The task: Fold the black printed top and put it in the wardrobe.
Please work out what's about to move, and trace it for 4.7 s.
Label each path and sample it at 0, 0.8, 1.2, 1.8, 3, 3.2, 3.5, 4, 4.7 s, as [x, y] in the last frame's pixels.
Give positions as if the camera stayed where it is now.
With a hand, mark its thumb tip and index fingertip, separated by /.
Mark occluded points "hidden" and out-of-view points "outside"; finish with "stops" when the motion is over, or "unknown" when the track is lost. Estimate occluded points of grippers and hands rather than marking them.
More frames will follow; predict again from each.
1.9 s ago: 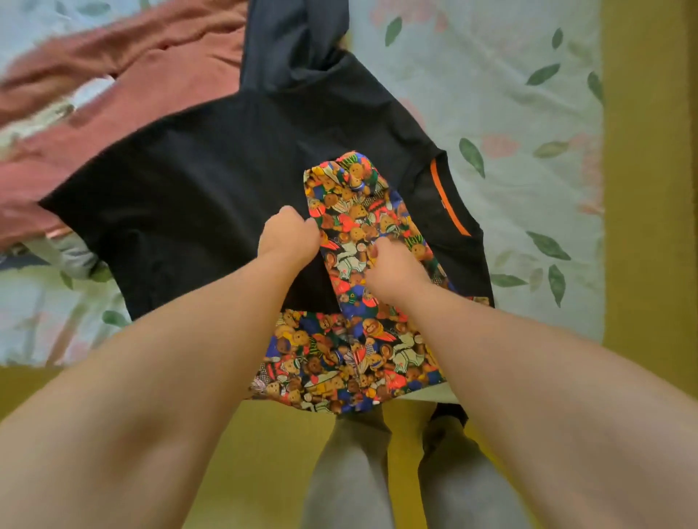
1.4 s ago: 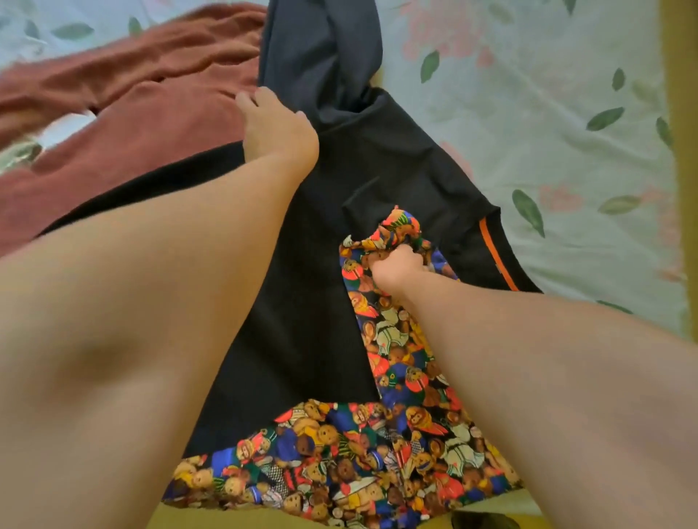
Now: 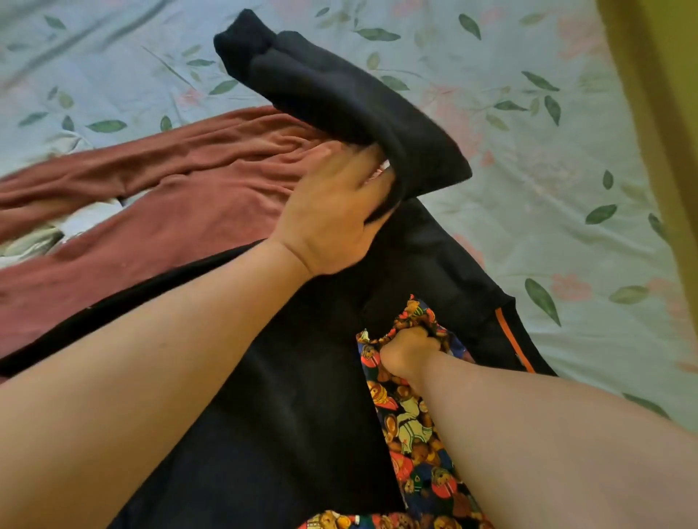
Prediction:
black top with bear print: [316, 360] [337, 410] [346, 419] [338, 424] [338, 421] [334, 431] [321, 420] [344, 422] [340, 402]
left hand: [387, 196]/[391, 167] [343, 341]/[354, 323] [327, 358]/[333, 353] [445, 443]/[446, 402] [473, 525]/[454, 503] outside/[462, 517] outside [308, 278]/[308, 313] [298, 232]/[284, 253]
right hand: [384, 345]/[415, 337] [427, 285]/[440, 265] [435, 360]/[417, 359] [500, 442]/[500, 407] outside/[502, 512] outside outside [436, 277]/[454, 271] [403, 216]/[400, 225]

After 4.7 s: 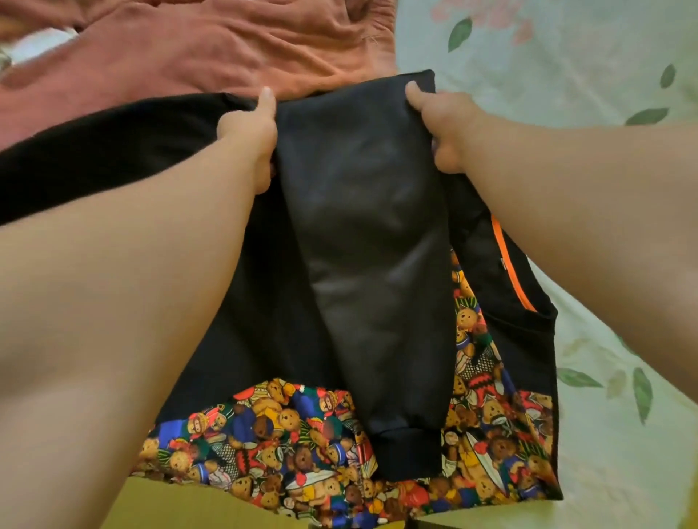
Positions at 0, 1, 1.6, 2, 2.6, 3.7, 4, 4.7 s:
black top with bear print: [305, 289] [300, 270] [373, 314] [385, 308] [422, 298] [487, 321] [464, 305] [460, 303]
left hand: [273, 82]/[260, 116] [452, 443]/[442, 402] [433, 171]/[504, 143] [415, 188]/[427, 157] [451, 133]/[450, 120] [286, 211]/[313, 187] [302, 294]/[280, 270] [377, 287]/[348, 245]
right hand: [403, 85]/[400, 103] [485, 352]/[515, 341] [493, 427]/[508, 428] [476, 395]/[511, 399] [526, 380]/[538, 382] [452, 493]/[462, 479] outside/[399, 507] [596, 357]/[623, 349]

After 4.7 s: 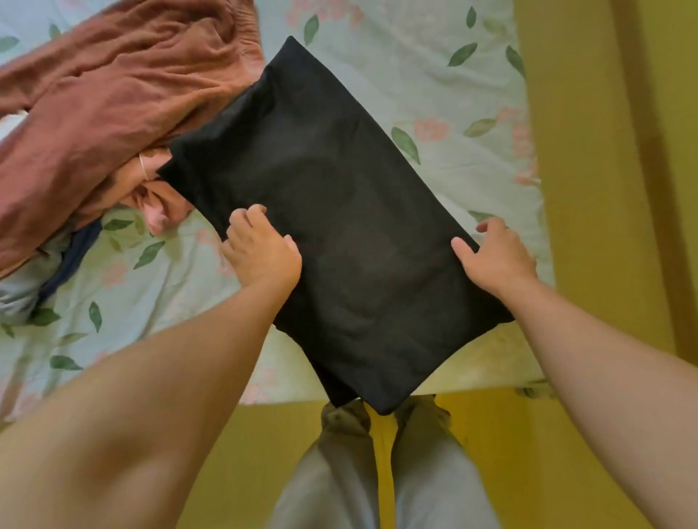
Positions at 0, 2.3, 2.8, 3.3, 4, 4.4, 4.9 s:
black top with bear print: [349, 229] [373, 238] [372, 245] [359, 248] [362, 243] [369, 255] [367, 256]
left hand: [287, 233]/[255, 208] [295, 243]/[304, 254] [286, 261]/[293, 269] [283, 270]/[297, 275] [289, 269]/[274, 261] [371, 195]/[369, 147] [355, 176]/[346, 145]
right hand: [456, 240]/[481, 231] [325, 267]/[333, 277] [316, 363]/[332, 317] [286, 334]/[287, 326] [377, 281]/[393, 245] [400, 226]/[425, 195] [406, 198]/[436, 170]

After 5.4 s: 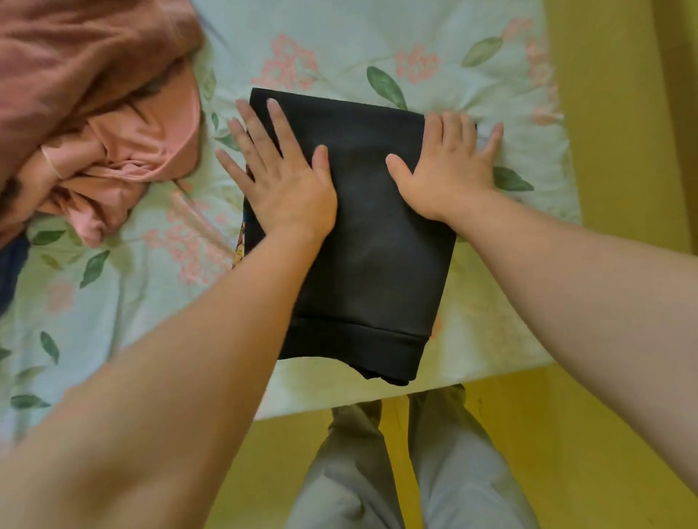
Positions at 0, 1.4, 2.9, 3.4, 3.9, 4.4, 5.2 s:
black top with bear print: [354, 235] [314, 313] outside hidden hidden hidden hidden
left hand: [319, 146]/[266, 108] [189, 240]/[256, 270] unknown
right hand: [395, 153]/[435, 114] [335, 386]/[339, 372] outside unknown

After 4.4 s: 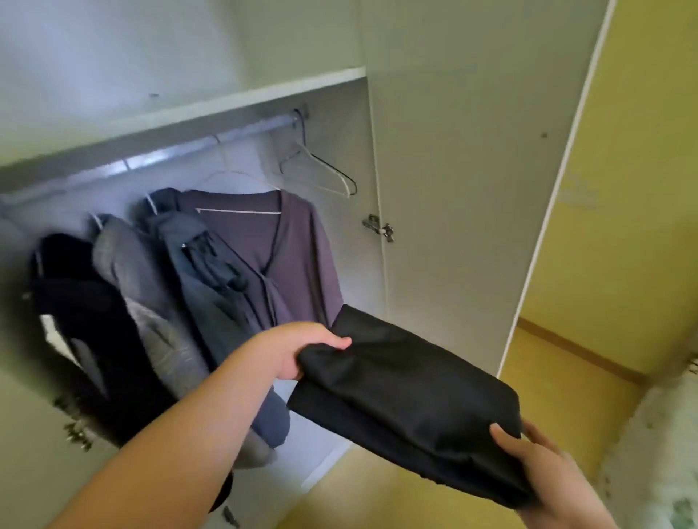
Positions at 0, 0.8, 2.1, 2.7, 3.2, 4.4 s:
black top with bear print: [409, 404] outside [88, 64] outside outside outside
left hand: [356, 349]/[352, 359] outside [61, 83]/[8, 74] outside outside [146, 10]/[152, 41]
right hand: [485, 436]/[490, 418] outside [109, 76]/[115, 52] [0, 86]/[35, 101] outside [177, 19]/[210, 43]

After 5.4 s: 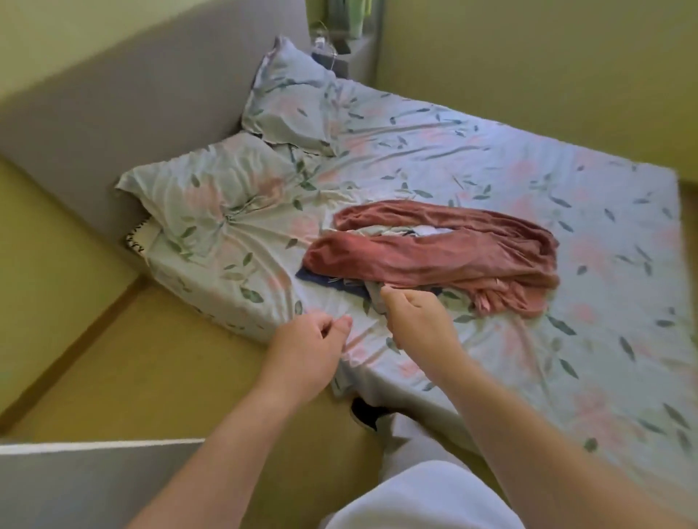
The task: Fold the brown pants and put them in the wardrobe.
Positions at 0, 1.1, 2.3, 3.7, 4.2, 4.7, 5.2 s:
brown pants: [447, 249] [457, 239] [441, 200] [668, 274] [694, 245] [606, 284] [611, 280]
left hand: [347, 312]/[332, 353] [415, 269]/[412, 279] [452, 189]/[449, 146] outside outside outside [671, 148]/outside
right hand: [385, 285]/[403, 324] [482, 253]/[480, 256] [479, 127]/[462, 146] outside outside outside outside

